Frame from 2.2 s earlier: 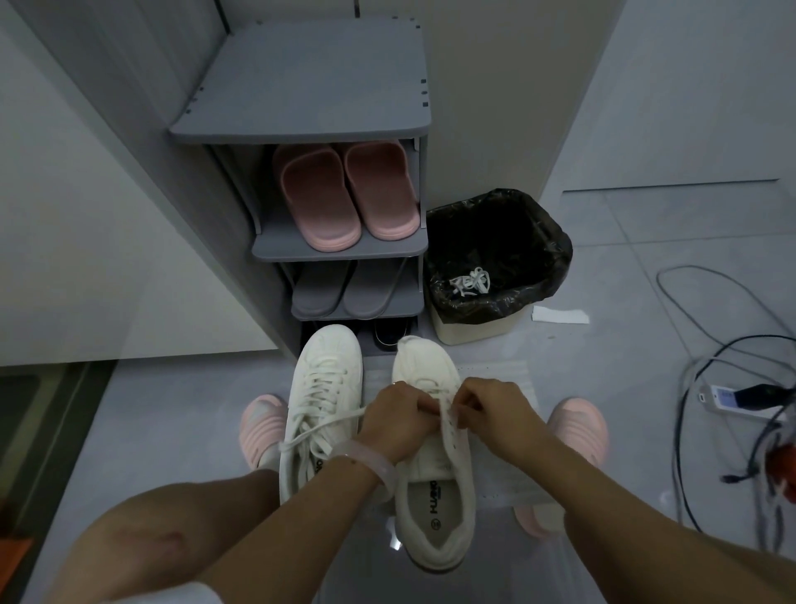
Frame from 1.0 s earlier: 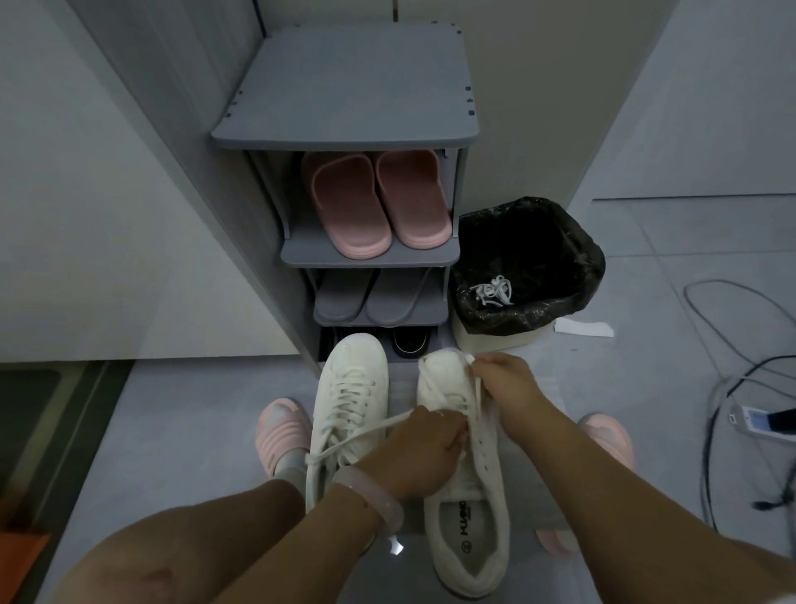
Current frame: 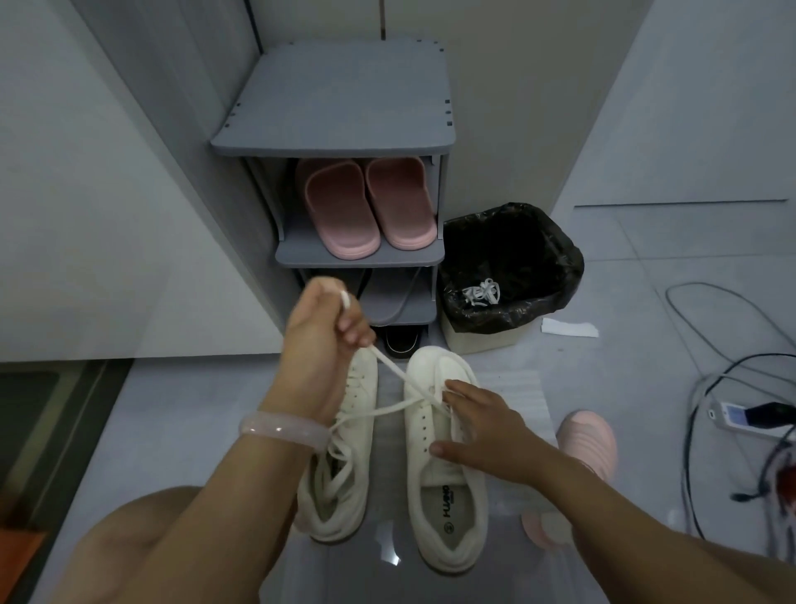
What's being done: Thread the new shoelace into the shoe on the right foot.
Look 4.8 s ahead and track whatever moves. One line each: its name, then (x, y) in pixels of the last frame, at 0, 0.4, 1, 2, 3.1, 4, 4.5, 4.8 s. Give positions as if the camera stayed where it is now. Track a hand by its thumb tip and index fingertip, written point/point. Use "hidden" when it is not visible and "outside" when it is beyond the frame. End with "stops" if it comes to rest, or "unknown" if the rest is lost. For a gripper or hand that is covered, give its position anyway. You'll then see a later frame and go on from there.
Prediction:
white shoelace: (398, 374) (436, 399) (437, 395) (430, 403) (404, 387) (428, 395) (395, 372) (402, 361)
left hand: (341, 289)/(344, 303) (446, 418)/(443, 407) (449, 415)/(446, 406) (417, 404)/(407, 413) (391, 331)/(392, 360) (398, 374)/(416, 338) (413, 357)/(414, 381) (417, 322)/(417, 263)
right hand: (423, 445)/(435, 385) (444, 442)/(461, 365) (436, 447)/(445, 379) (441, 425)/(451, 379) (433, 438)/(446, 378) (451, 390)/(451, 397) (392, 433)/(383, 406) (360, 447)/(343, 437)

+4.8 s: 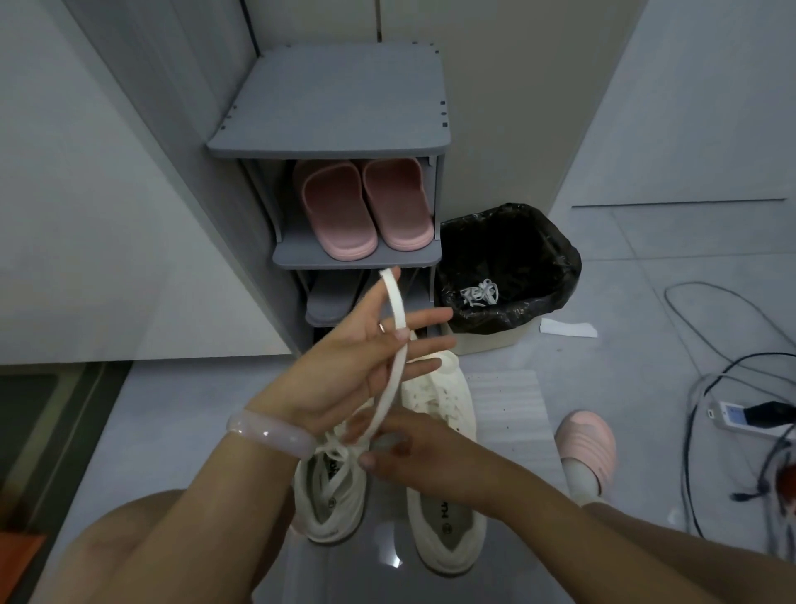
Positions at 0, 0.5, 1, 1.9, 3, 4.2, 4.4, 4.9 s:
white shoelace: (398, 361) (461, 357) (411, 372) (412, 373) (409, 380) (468, 399) (461, 402) (481, 399)
left hand: (412, 323)/(413, 264) (456, 423)/(474, 438) (406, 425)/(411, 415) (411, 413)/(416, 400) (436, 425)/(420, 398) (421, 435)/(407, 431) (433, 431)/(405, 413) (418, 430)/(399, 396)
right hand: (357, 447)/(339, 437) (465, 319)/(444, 335) (441, 414)/(428, 409) (433, 414)/(417, 408) (435, 407)/(429, 396) (549, 376)/(536, 363) (485, 387)/(476, 363) (549, 382)/(542, 376)

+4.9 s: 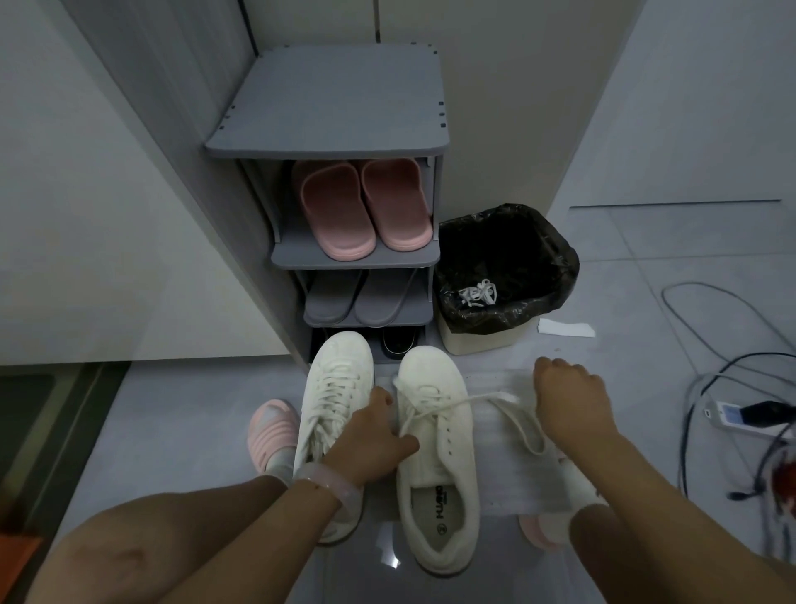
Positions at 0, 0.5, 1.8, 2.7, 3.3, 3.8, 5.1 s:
white shoelace: (479, 399) (440, 412) (440, 388) (404, 386) (497, 381) (528, 396) (446, 405)
left hand: (416, 430)/(397, 396) (424, 402)/(429, 398) (461, 402)/(454, 399) (443, 378)/(444, 418) (435, 454)/(434, 412) (399, 410)/(398, 403) (434, 359)/(445, 374)
right hand: (547, 382)/(540, 376) (456, 408)/(456, 406) (452, 348)/(438, 336) (423, 430)/(399, 439) (644, 242)/(630, 240) (718, 266)/(721, 269) (456, 358)/(436, 353)

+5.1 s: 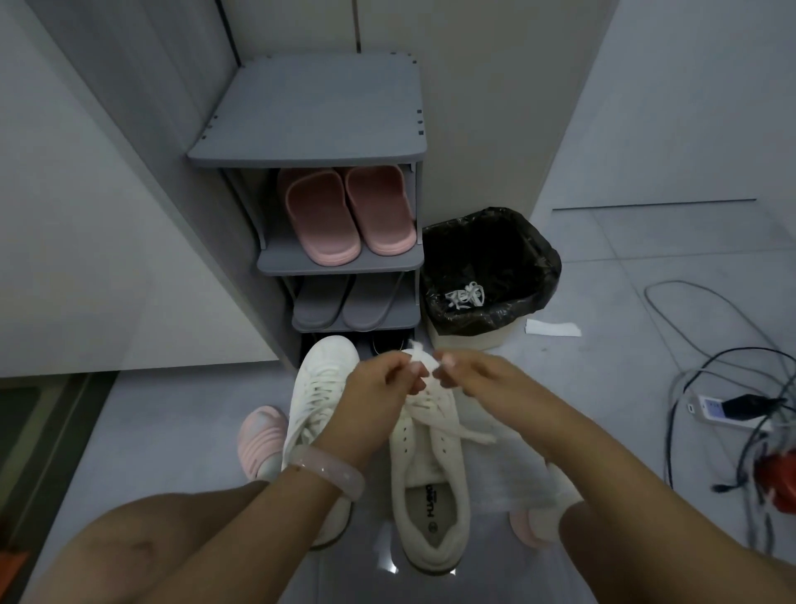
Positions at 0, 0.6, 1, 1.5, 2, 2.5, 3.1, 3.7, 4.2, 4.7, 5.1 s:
white shoelace: (429, 405) (466, 369) (476, 402) (444, 410) (441, 409) (439, 409) (435, 409) (439, 410) (439, 410) (429, 405) (428, 407)
left hand: (417, 361)/(428, 375) (445, 370)/(449, 360) (436, 422)/(433, 430) (434, 431)/(450, 413) (435, 430)/(448, 418) (436, 430)/(447, 419) (438, 431)/(447, 426) (436, 431)/(446, 424) (434, 427)/(441, 427) (431, 423)/(440, 425) (419, 414)/(427, 417)
right hand: (437, 359)/(418, 354) (484, 320)/(459, 326) (520, 308)/(499, 325) (459, 417)/(451, 416) (455, 408)/(451, 408) (454, 408)/(453, 412) (450, 417)/(443, 416) (438, 416)/(436, 407) (449, 418)/(449, 423) (442, 426)/(423, 403) (427, 448)/(421, 405)

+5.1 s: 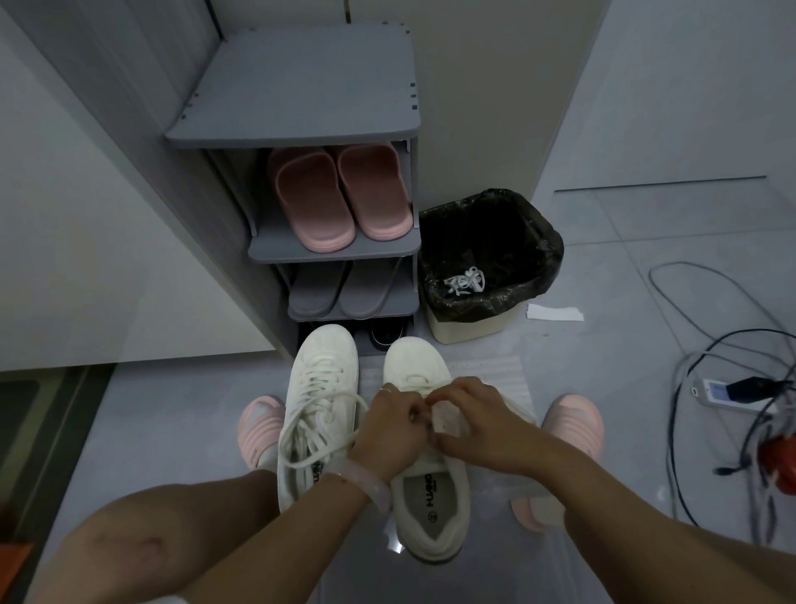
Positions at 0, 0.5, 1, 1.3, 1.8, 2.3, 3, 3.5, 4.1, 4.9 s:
white shoelace: (427, 396) (385, 410) (416, 392) (390, 399) (432, 404) (436, 408) (414, 403) (391, 399) (457, 389) (445, 424)
left hand: (417, 403)/(425, 405) (357, 342)/(358, 358) (418, 404)/(420, 409) (370, 335)/(362, 357) (427, 403)/(411, 392) (419, 395)/(412, 391) (420, 402)/(423, 410) (380, 368)/(364, 380) (419, 338)/(451, 305) (393, 409)/(437, 387)
right hand: (425, 437)/(419, 394) (418, 439)/(419, 376) (421, 440)/(427, 369) (421, 441)/(428, 370) (444, 392)/(453, 398) (462, 378)/(461, 377) (416, 439)/(412, 373) (420, 449)/(422, 373) (491, 346)/(474, 356) (469, 413)/(471, 414)

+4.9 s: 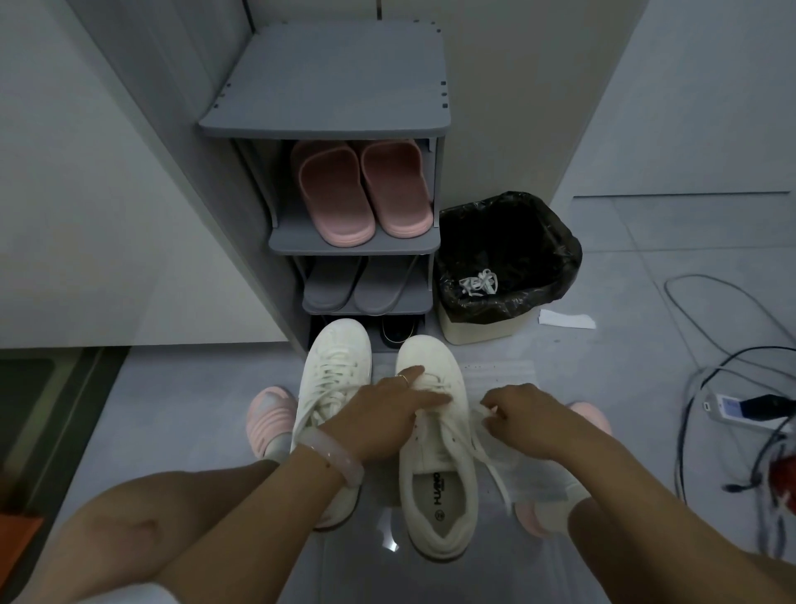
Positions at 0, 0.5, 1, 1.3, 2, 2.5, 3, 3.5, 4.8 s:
white shoelace: (458, 423) (405, 402) (405, 402) (421, 395) (424, 397) (424, 395) (455, 392) (421, 401) (430, 406)
left hand: (407, 406)/(451, 387) (406, 356)/(412, 365) (390, 369)/(385, 387) (401, 397)/(406, 402) (413, 401)/(410, 408) (421, 432)/(406, 412) (410, 420)/(386, 434) (413, 414)/(396, 435) (410, 419)/(404, 439)
right hand: (483, 414)/(483, 416) (429, 400)/(416, 410) (437, 410)/(423, 413) (432, 410)/(420, 416) (429, 412)/(413, 409) (422, 411)/(417, 416) (528, 358)/(519, 352) (433, 399)/(427, 394) (456, 397)/(442, 382)

